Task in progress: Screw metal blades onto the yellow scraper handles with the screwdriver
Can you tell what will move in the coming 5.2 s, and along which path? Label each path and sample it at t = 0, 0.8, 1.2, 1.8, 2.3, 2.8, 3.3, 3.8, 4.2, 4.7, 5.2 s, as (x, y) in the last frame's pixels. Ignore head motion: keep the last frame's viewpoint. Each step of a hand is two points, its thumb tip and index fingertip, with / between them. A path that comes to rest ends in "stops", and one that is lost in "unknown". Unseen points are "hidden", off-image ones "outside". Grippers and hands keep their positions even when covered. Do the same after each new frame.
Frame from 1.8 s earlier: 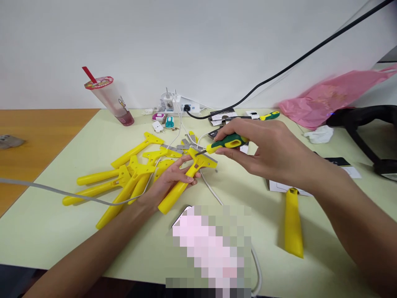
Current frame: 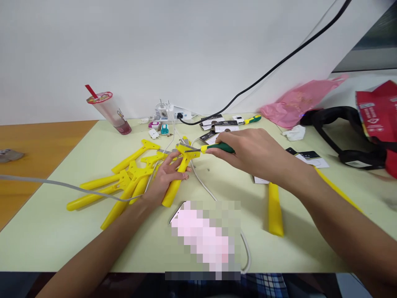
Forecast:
green and yellow screwdriver: (210, 149) (221, 164) (232, 142) (238, 118) (244, 184) (241, 211) (243, 203) (255, 188) (264, 181) (253, 172) (261, 170)
yellow scraper with blade: (180, 175) (181, 173) (163, 163) (170, 167) (171, 168) (200, 149) (204, 165) (224, 180) (236, 190) (243, 198) (244, 191)
black and white card sleeve: hidden hidden hidden hidden (223, 161) (215, 184) (218, 187) (224, 168) (224, 176) (223, 187) (225, 172)
left hand: (189, 176)/(183, 154) (193, 176)/(191, 153) (171, 159)/(161, 143) (177, 162)/(173, 149) (175, 159)/(170, 147) (200, 135)/(183, 115) (203, 150)/(183, 136) (215, 157)/(205, 149) (224, 168)/(218, 171) (220, 164)/(218, 168) (235, 188)/(226, 168)
right hand: (209, 150)/(222, 150) (224, 170)/(224, 165) (223, 145)/(232, 155) (228, 132)/(236, 124) (231, 173)/(232, 171) (233, 193)/(232, 205) (236, 186)/(236, 198) (239, 182)/(248, 193) (237, 177)/(254, 189) (228, 183)/(249, 185) (229, 177)/(253, 182)

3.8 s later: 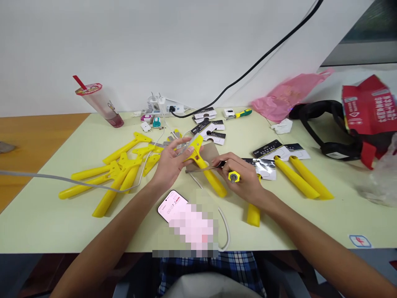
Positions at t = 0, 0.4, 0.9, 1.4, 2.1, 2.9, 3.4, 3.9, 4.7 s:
green and yellow screwdriver: (234, 176) (241, 169) (233, 161) (239, 160) (239, 155) (263, 144) (234, 147) (225, 160) (211, 160)
yellow scraper with blade: (207, 170) (217, 179) (223, 185) (225, 180) (227, 181) (258, 173) (260, 181) (260, 176) (260, 168)
yellow scraper handle: (115, 185) (115, 185) (115, 185) (115, 185) (115, 185) (115, 185) (114, 177) (109, 147) (169, 159)
black and white card sleeve: (208, 159) (207, 166) (206, 176) (209, 163) (211, 159) (243, 153) (232, 158) (245, 150) (245, 150)
left hand: (198, 148)/(191, 141) (206, 158)/(202, 161) (202, 154)/(202, 159) (214, 175)/(210, 159) (193, 147)/(196, 147) (152, 138)/(152, 135) (127, 171)/(121, 163) (118, 149)/(117, 131) (164, 139)/(169, 140)
right hand: (220, 171)/(227, 181) (218, 166)/(233, 177) (209, 172)/(230, 174) (211, 166)/(233, 171) (215, 161)/(228, 164) (243, 156)/(261, 152) (224, 151)/(236, 153) (218, 160)/(224, 161) (204, 162)/(199, 161)

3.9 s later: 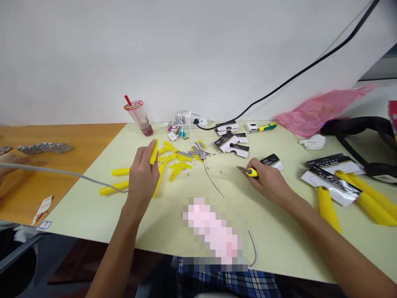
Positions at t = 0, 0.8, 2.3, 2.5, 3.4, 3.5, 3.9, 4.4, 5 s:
green and yellow screwdriver: (251, 172) (235, 171) (242, 165) (253, 164) (247, 167) (246, 167) (245, 167) (246, 166) (248, 171)
yellow scraper with blade: (291, 192) (290, 183) stops
yellow scraper handle: (154, 153) (198, 167) (237, 177) (251, 176) (249, 184) (250, 184) (252, 186) stops
metal blade: hidden hidden hidden hidden hidden hidden hidden (186, 144) (228, 162)
left hand: (158, 155)/(158, 140) (193, 148)/(197, 149) (229, 157)/(226, 159) (208, 157)/(207, 152) (201, 158)/(200, 156) (200, 158)/(200, 155) (196, 157)/(197, 155) (184, 144)/(189, 142) (227, 165)/(224, 163)
right hand: (244, 171)/(250, 172) (228, 172)/(223, 170) (227, 167)/(225, 166) (238, 166)/(240, 165) (236, 166)/(236, 174) (235, 168)/(235, 174) (233, 169)/(234, 172) (233, 169)/(231, 170) (233, 172)/(237, 174)

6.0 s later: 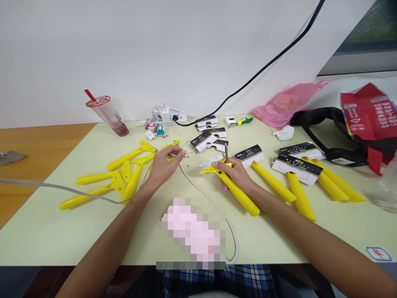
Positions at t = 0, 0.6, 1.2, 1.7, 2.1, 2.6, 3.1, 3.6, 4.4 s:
green and yellow screwdriver: (228, 164) (234, 159) (231, 159) (231, 160) (230, 161) (228, 163) (222, 169) stops
metal blade: (210, 162) (214, 157) (213, 158) (213, 158) (213, 160) (211, 163) (206, 173) (205, 175) hidden
yellow clamp plate: hidden (170, 148) (170, 148) (170, 152) (168, 151) (170, 142) (185, 156) (201, 171) (206, 172)
left hand: (184, 152)/(184, 154) (169, 151)/(168, 146) (167, 151)/(168, 149) (167, 151)/(167, 148) (170, 150)/(168, 154) (169, 140)/(168, 141) unknown
right hand: (212, 164)/(217, 170) (218, 156)/(220, 162) (217, 159)/(217, 163) (215, 160)/(220, 165) (214, 161)/(220, 167) (213, 165)/(217, 169) (207, 176)/(211, 179) stops

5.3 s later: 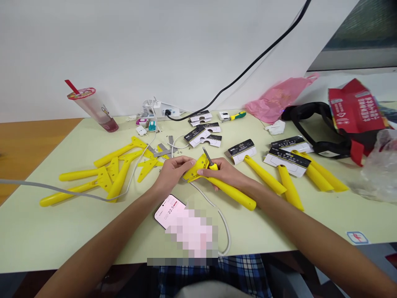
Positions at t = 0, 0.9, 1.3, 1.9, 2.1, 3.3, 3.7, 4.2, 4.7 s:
metal blade: hidden hidden hidden (194, 163) (192, 163) (197, 160) (198, 158) stops
yellow clamp plate: (197, 168) (198, 167) (198, 165) (198, 165) (198, 165) (199, 166) (201, 162) (200, 161) (201, 159)
right hand: (197, 174)/(199, 175) (198, 173)/(200, 174) (198, 171)/(201, 171) (200, 171)/(201, 170) (199, 172)/(201, 171) (200, 169)/(203, 170) (201, 167)/(204, 168) (201, 165)/(205, 166) (202, 162)/(207, 167)

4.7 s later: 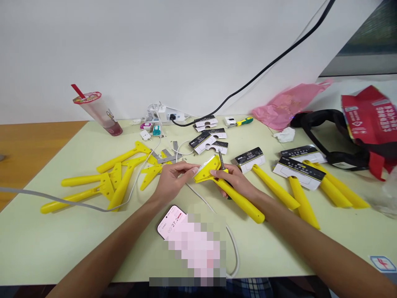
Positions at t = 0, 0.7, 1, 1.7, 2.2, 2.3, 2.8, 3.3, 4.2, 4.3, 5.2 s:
green and yellow screwdriver: (224, 171) (223, 173) (222, 172) (221, 173) (221, 173) (221, 174) (221, 172) (229, 167) (232, 164) (232, 165) (226, 181)
yellow scraper handle: (232, 193) (232, 195) (233, 196) (232, 195) (234, 196) (234, 196) (233, 196) (233, 189) (235, 185) (233, 185) (236, 206)
metal blade: (204, 165) hidden hidden (199, 174) (199, 174) (199, 174) (205, 168) (211, 159) (214, 155) (213, 155) (205, 186)
yellow clamp plate: (208, 169) (208, 171) (208, 172) (205, 173) (206, 173) (206, 174) (209, 172) (213, 165) (217, 161) (215, 161) (212, 188)
left hand: (200, 169)/(201, 168) (203, 173)/(206, 167) (203, 175)/(208, 166) (206, 182)/(206, 169) (202, 182)/(210, 170) (202, 182)/(210, 171) (202, 183)/(211, 174) (174, 154)/(174, 153) (191, 167)/(191, 164) (196, 167)/(196, 160) (204, 177)/(206, 171)
right hand: (209, 173)/(214, 177) (208, 178)/(211, 178) (208, 178)/(211, 180) (207, 176)/(211, 179) (212, 182)/(209, 178) (212, 182)/(209, 179) (208, 180)/(209, 179) (213, 167)/(219, 171) (216, 163)/(220, 167) (216, 164)/(218, 166) (212, 181)/(212, 191)

